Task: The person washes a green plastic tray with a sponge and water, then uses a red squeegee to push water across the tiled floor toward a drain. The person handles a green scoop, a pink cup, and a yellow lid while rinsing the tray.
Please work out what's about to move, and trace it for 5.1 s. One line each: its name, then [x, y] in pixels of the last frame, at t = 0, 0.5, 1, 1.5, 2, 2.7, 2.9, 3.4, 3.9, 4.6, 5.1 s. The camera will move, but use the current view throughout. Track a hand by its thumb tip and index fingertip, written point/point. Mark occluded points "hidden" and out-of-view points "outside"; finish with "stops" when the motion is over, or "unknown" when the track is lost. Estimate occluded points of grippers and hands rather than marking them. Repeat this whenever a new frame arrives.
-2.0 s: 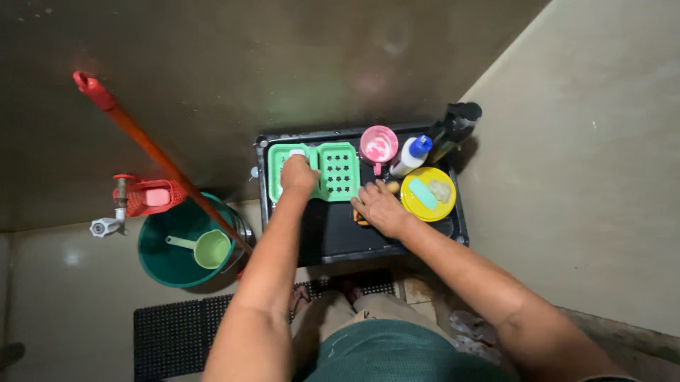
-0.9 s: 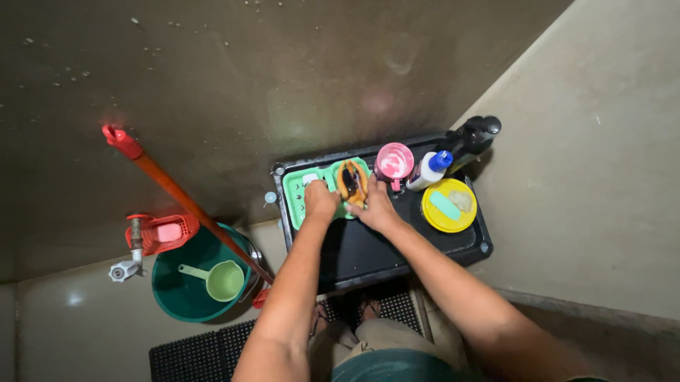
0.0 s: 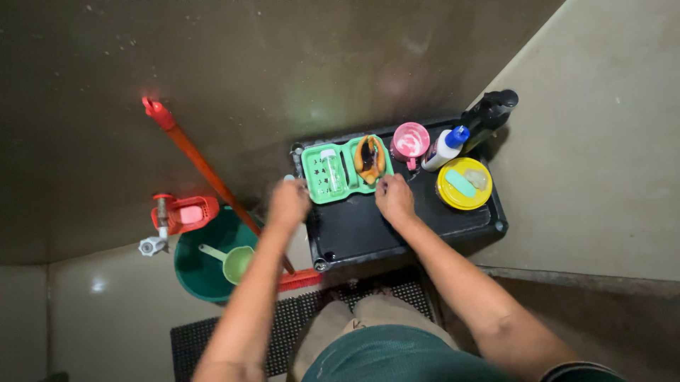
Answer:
green plastic soap tray: [347, 169] [336, 203] [361, 229] [379, 224] [383, 222] [382, 230] [381, 233] [363, 226] [357, 224] [351, 230] [351, 224]
orange scrub brush: [370, 158] [370, 158] [370, 158] [370, 158] [406, 210] [404, 213] [383, 217] stops
mint green soap bar: [460, 184] [460, 184] [460, 184] [460, 184] [460, 184] [447, 202] [440, 204] [425, 189] [401, 188] [386, 191] [338, 227]
yellow lidded tub: [464, 184] [464, 184] [464, 184] [464, 184] [460, 193] [453, 210] [429, 203] stops
left hand: [304, 191]/[305, 183] [313, 257]/[321, 232] [342, 274]/[344, 263] [376, 244]/[377, 228] [412, 220]/[410, 211] [415, 233]/[418, 217] [365, 244]/[361, 229] [336, 247]/[335, 231] [334, 229]/[332, 211] [322, 226]/[319, 211] [316, 232]/[318, 217]
right hand: [378, 185]/[381, 182] [373, 236]/[368, 222] [396, 259]/[392, 252] [488, 196]/[492, 192] [476, 206]/[473, 206] [448, 214]/[455, 198] [442, 220]/[447, 199] [425, 202]/[434, 186] [400, 200]/[411, 185] [379, 201]/[381, 193] [339, 227]/[343, 217]

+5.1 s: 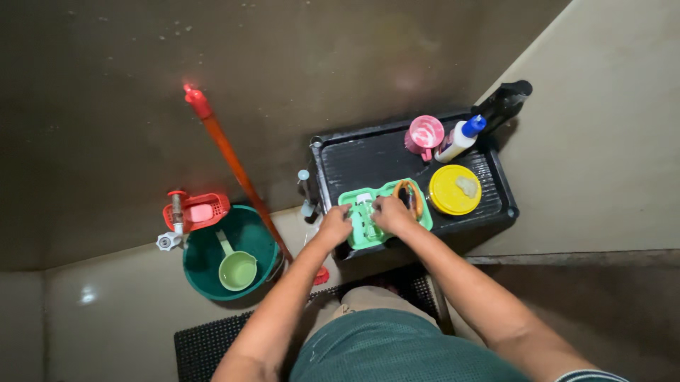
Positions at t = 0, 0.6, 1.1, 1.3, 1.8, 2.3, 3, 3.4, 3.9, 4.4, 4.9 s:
green plastic soap tray: [382, 214] [333, 199] stops
green water scoop: [237, 270] [237, 270] [237, 270] [237, 270] [237, 270] [261, 268] [261, 258] [246, 257] [220, 287] [268, 198] [277, 149]
left hand: [349, 219]/[350, 204] [299, 251]/[298, 236] [238, 290]/[233, 278] [218, 294]/[219, 286] [208, 285]/[211, 281] [227, 286]/[226, 279] [222, 300]/[221, 292] [220, 304]/[220, 296] [221, 306]/[233, 300] [255, 225]/[256, 223] [276, 179]/[253, 181]
right hand: [371, 216]/[375, 207] [346, 227]/[346, 213] [277, 281]/[272, 270] [259, 287]/[250, 276] [232, 288]/[232, 273] [236, 268]/[223, 258] [247, 268]/[250, 262] [227, 284]/[231, 285] [204, 336]/[206, 331] [282, 196]/[278, 199] [315, 147]/[312, 145]

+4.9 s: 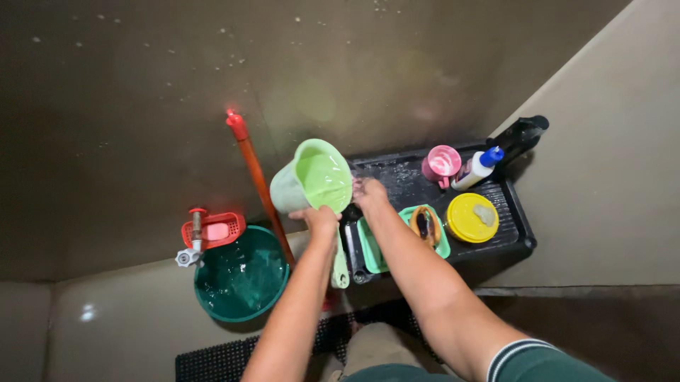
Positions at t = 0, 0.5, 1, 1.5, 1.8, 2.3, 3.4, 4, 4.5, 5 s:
green plastic soap tray: [409, 236] [409, 236] [409, 236] [409, 236] [409, 236] [409, 236] [409, 236] [400, 216] [397, 221] [397, 221]
orange scrub brush: [425, 225] [425, 225] [425, 225] [425, 225] [425, 225] [425, 225] [425, 225] [437, 213] [422, 213] [422, 213]
green water scoop: [316, 180] [277, 232] [292, 299] [407, 356] [454, 315] [497, 341] [644, 250] [571, 274] [454, 145] [419, 144]
left hand: [324, 213]/[298, 216] [294, 249]/[302, 242] [312, 307]/[319, 326] [364, 358]/[368, 354] [393, 304]/[393, 299] [398, 271]/[394, 276] [491, 228]/[497, 227] [412, 213]/[418, 205] [366, 191]/[373, 176] [353, 190]/[343, 174]
right hand: [361, 179]/[357, 177] [306, 252]/[307, 254] [321, 356]/[317, 347] outside [420, 351]/[421, 349] outside [495, 275]/[511, 268] [514, 344]/[507, 330] [414, 228]/[424, 200] [405, 237]/[412, 214]

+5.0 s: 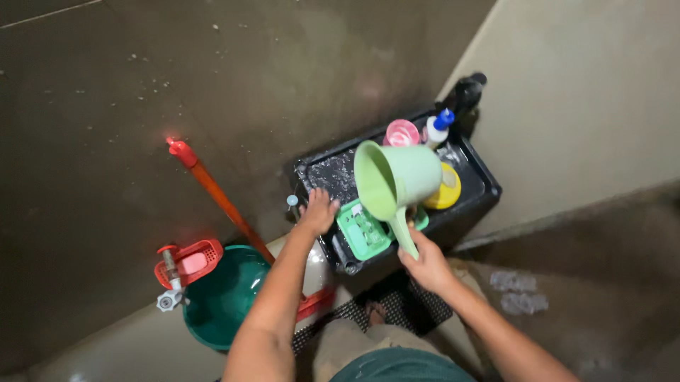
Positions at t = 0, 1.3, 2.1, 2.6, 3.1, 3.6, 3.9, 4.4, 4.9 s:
green plastic soap tray: [374, 228] [374, 228] [374, 228] [374, 228] [374, 228] [374, 228] [374, 228] [374, 228] [384, 245]
green water scoop: [395, 178] [249, 319] [267, 307] stops
black plastic shelf rack: [395, 189] [395, 189] [414, 204] [411, 200] [407, 200] [408, 200] [408, 200] [410, 208] [399, 202]
left hand: [337, 204]/[324, 190] [264, 318]/[271, 319] [360, 251]/[327, 238] [357, 239]/[317, 241] [347, 249]/[310, 244] [347, 254]/[311, 242] [347, 251]/[312, 242] [360, 256]/[318, 250] [387, 269]/[334, 250]
right hand: [400, 248]/[401, 223] [449, 239]/[440, 250] [477, 224]/[471, 243] [493, 214]/[487, 213] [494, 219]/[490, 212] [493, 214]/[491, 207] [491, 213]/[487, 208] [491, 224]/[496, 214] [487, 225]/[494, 216]

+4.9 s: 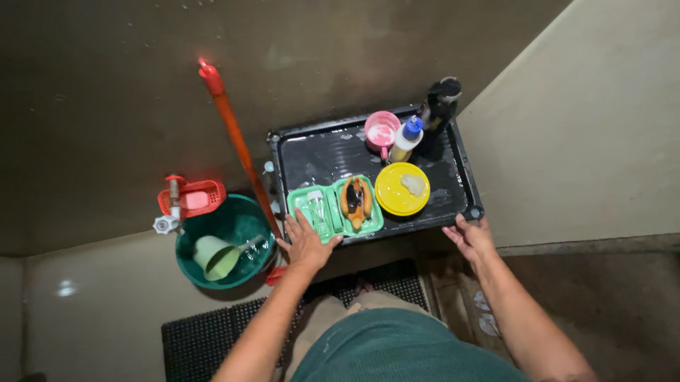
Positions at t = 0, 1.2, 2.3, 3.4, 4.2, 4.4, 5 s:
green plastic soap tray: [335, 209] [335, 159] [328, 172] stops
black plastic shelf rack: [373, 176] [375, 176] [367, 178] [368, 180] [374, 192] [377, 189] [379, 190]
black spray bottle: [439, 107] [439, 107] [439, 107] [439, 102] [434, 122] [426, 124] [439, 120]
left hand: [342, 238]/[294, 209] [339, 181]/[290, 160] [284, 224]/[269, 214] [285, 224]/[267, 207] [288, 233]/[273, 214] [292, 232]/[276, 212] [293, 229]/[279, 209]
right hand: [457, 217]/[467, 209] [458, 216]/[464, 211] [454, 215]/[460, 209] [416, 112]/[433, 87] [425, 127]/[471, 81] [426, 125]/[446, 85] [431, 124]/[454, 77]

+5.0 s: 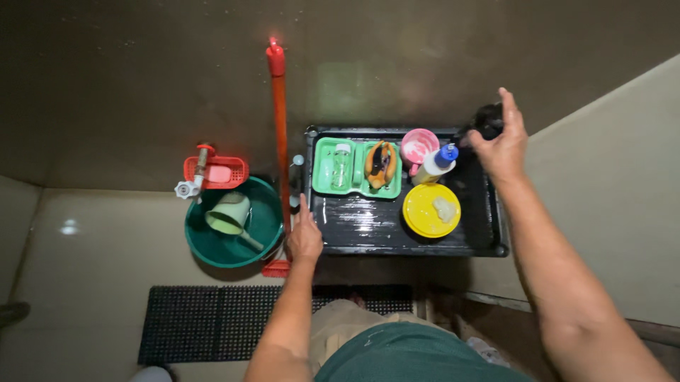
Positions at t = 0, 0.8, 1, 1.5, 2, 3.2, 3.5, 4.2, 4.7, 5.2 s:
black spray bottle: [486, 123] [491, 118] [491, 119] [490, 123] [490, 121] [486, 123] [481, 122] [473, 122] [471, 114] [482, 117]
right hand: [470, 134]/[503, 90] [469, 130]/[501, 86] [470, 132]/[504, 88] [472, 133]/[503, 89] [471, 131]/[501, 87] [471, 131]/[497, 89] [466, 131]/[491, 89] [458, 129]/[486, 88] [454, 126]/[481, 82] [464, 127]/[495, 87]

